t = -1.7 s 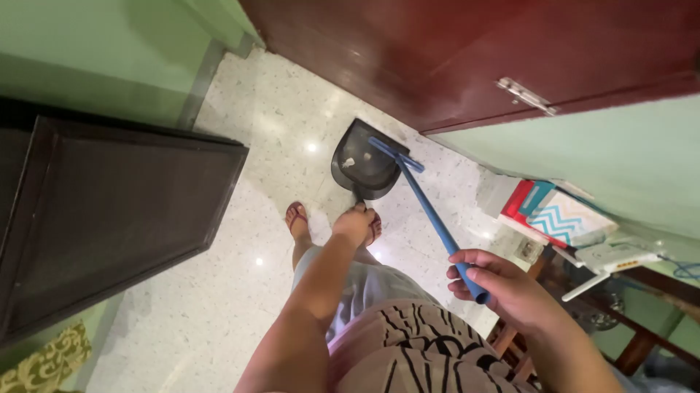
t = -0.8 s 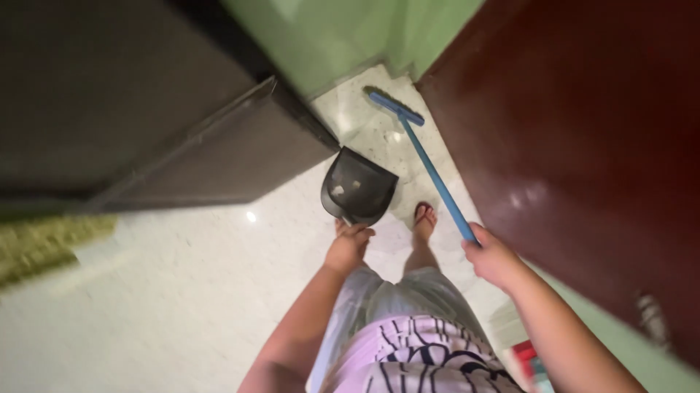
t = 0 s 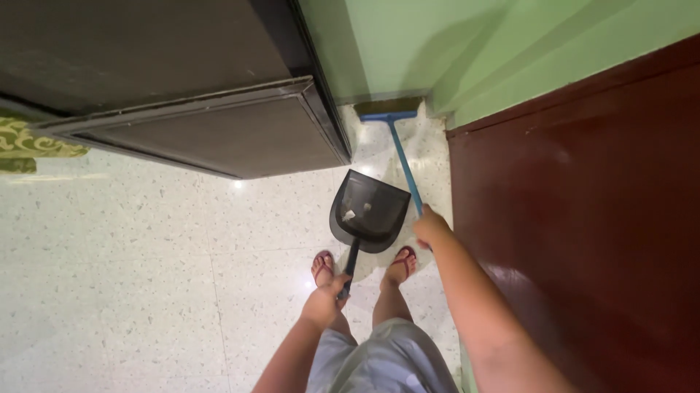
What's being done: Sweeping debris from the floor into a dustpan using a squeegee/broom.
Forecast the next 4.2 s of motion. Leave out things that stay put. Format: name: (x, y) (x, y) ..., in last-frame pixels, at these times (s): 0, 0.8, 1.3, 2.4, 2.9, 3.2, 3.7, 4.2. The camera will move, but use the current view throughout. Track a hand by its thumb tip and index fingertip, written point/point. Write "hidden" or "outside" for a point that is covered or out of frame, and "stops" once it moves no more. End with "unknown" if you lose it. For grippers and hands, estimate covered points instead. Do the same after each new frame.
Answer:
black long-handled dustpan: (369, 213) (378, 217) (374, 215) (377, 225) (377, 229) (377, 231) (377, 234) (363, 239)
blue broom: (404, 162) (418, 165) (404, 178) (434, 186) (424, 207) (425, 204) (431, 224) (411, 252)
left hand: (346, 297)/(348, 277) (354, 306)/(363, 289) (353, 303)/(362, 286) (354, 311)/(365, 292) (348, 313)/(359, 293) (350, 314)/(360, 295) (349, 318)/(358, 299) (338, 322)/(345, 301)
right hand: (420, 223)/(423, 205) (439, 232)/(444, 213) (436, 258)/(439, 239) (443, 256)/(446, 240) (450, 289)/(454, 269) (433, 279)/(439, 260) (454, 309)/(456, 286) (437, 334)/(442, 311)

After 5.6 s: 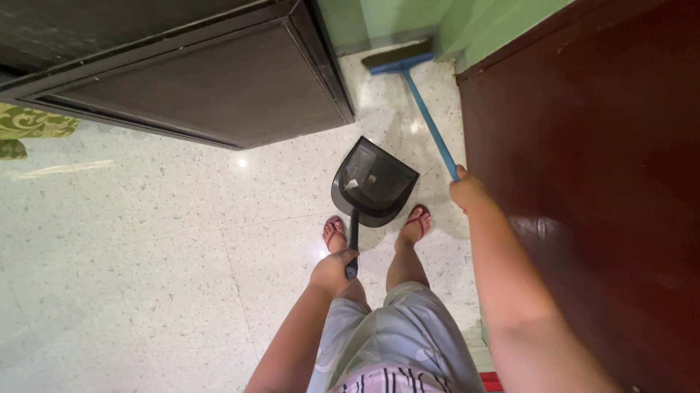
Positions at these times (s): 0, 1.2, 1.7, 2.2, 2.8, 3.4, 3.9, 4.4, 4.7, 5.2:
black long-handled dustpan: (373, 183) (370, 227) (377, 235) (366, 205) (366, 207) (363, 208) (336, 200) (342, 206) (358, 223) (364, 223)
blue broom: (428, 118) (425, 221) (444, 242) (408, 206) (425, 242) (377, 259) (381, 206) (402, 246) (418, 252) (402, 241)
left hand: (350, 273)/(358, 254) (338, 287)/(341, 269) (332, 271)/(332, 258) (295, 247)/(305, 227) (299, 241)/(309, 226) (294, 243)/(303, 227) (259, 240)/(266, 223) (268, 251)/(277, 238) (284, 256)/(295, 244) (292, 256)/(302, 244)
right hand: (453, 184)/(459, 163) (418, 295)/(428, 276) (428, 323)/(434, 306) (370, 264)/(383, 255) (376, 290)/(386, 285) (342, 318)/(357, 306) (330, 266)/(355, 253) (345, 307)/(364, 301) (365, 286)/(382, 284) (350, 293)/(368, 288)

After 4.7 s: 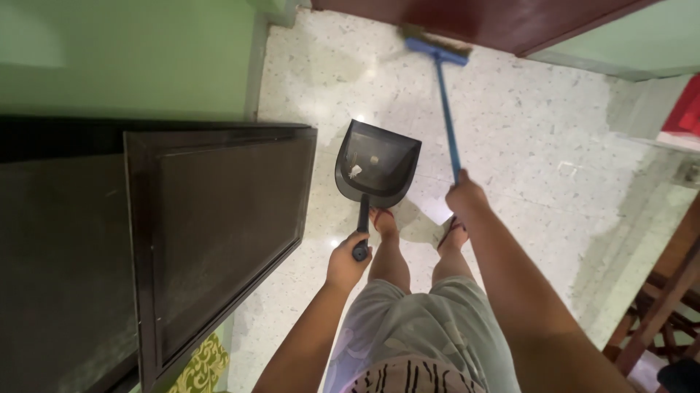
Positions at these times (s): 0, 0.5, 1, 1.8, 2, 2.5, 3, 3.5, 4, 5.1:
black long-handled dustpan: (376, 165) (380, 159) (383, 157) (416, 172) (430, 172) (483, 175) (545, 181) (556, 178) (600, 185) (618, 190)
blue broom: (447, 115) (416, 127) (404, 135) (461, 166) (474, 200) (515, 143) (602, 171) (569, 206) (637, 161) (666, 216)
left hand: (372, 250)/(366, 235) (377, 243)/(370, 228) (377, 241)/(371, 226) (406, 248)/(404, 234) (423, 246)/(420, 232) (471, 251)/(468, 235) (519, 253)/(516, 238) (522, 254)/(520, 237) (558, 258)/(555, 242) (576, 267)/(572, 246)
right hand: (454, 187)/(465, 170) (441, 206)/(450, 186) (434, 196)/(434, 183) (477, 239)/(479, 229) (529, 272)/(523, 257) (529, 209)/(528, 199) (632, 255)/(621, 236) (593, 277)/(581, 272) (630, 232)/(626, 217) (667, 287)/(656, 273)

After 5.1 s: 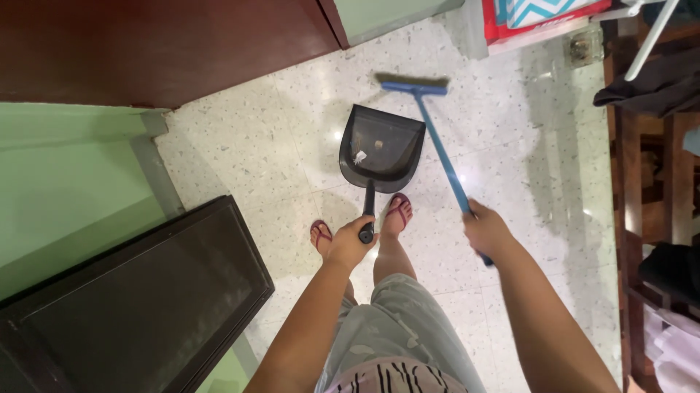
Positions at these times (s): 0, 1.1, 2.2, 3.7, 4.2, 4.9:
black long-handled dustpan: (381, 150) (352, 197) (409, 207) (519, 197) (491, 198) (513, 216)
blue broom: (440, 148) (449, 164) (501, 170) (533, 240) (559, 155) (571, 215)
left hand: (378, 236)/(371, 218) (332, 275)/(330, 257) (387, 288)/(392, 273) (484, 266)/(493, 256) (464, 273)/(467, 260) (492, 291)/(494, 278)
right hand: (465, 215)/(467, 202) (444, 226)/(444, 217) (490, 227)/(502, 212) (532, 320)/(535, 301) (548, 205)/(534, 204) (544, 292)/(551, 280)

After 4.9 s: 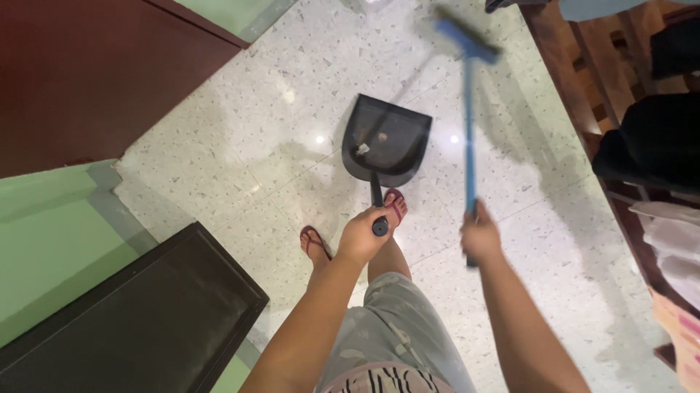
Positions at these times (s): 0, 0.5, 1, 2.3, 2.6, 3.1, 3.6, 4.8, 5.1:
black long-handled dustpan: (385, 142) (395, 161) (375, 183) (259, 259) (257, 255) (234, 251) (217, 259) (181, 295) (175, 308)
blue broom: (469, 126) (483, 142) (442, 194) (374, 228) (314, 269) (311, 177) (278, 264) (173, 257) (149, 251)
left hand: (390, 226)/(389, 212) (378, 243)/(383, 231) (355, 258)/(357, 243) (253, 328)/(253, 314) (252, 325)/(253, 312) (236, 326)/(233, 314) (227, 331)/(225, 319) (212, 367)/(205, 360) (210, 372)/(203, 367)
right hand: (466, 214)/(475, 200) (473, 213)/(483, 204) (451, 276)/(460, 260) (368, 281)/(375, 272) (336, 342)/(343, 323) (322, 240)/(330, 229) (310, 324)/(322, 301) (220, 303)/(223, 277) (192, 289)/(197, 263)

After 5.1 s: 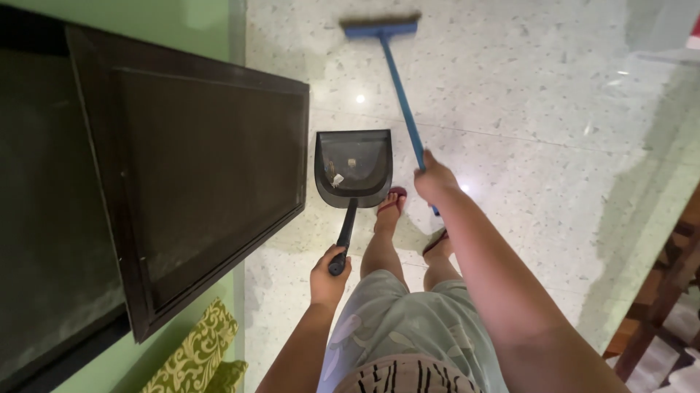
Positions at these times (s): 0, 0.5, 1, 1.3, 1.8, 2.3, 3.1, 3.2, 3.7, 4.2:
black long-handled dustpan: (353, 169) (337, 167) (341, 165) (346, 165) (401, 159) (443, 154) (553, 182) (552, 186) (622, 208) (671, 211)
blue broom: (401, 96) (384, 163) (375, 124) (389, 178) (520, 126) (491, 192) (545, 220) (551, 226) outside (668, 239)
left hand: (350, 259)/(341, 248) (345, 263)/(337, 251) (346, 260)/(340, 247) (350, 260)/(344, 248) (371, 247)/(370, 234) (408, 241)/(409, 226) (498, 247)/(503, 238) (499, 246)/(503, 238) (559, 264)/(567, 253) (605, 266)/(613, 257)
right hand: (417, 170)/(428, 148) (430, 234)/(432, 212) (401, 200)/(407, 176) (442, 253)/(437, 228) (506, 197)/(512, 187) (513, 283)/(513, 264) (526, 291)/(531, 276) (541, 305)/(533, 286) (672, 310)/(668, 299) (628, 300)/(629, 290)

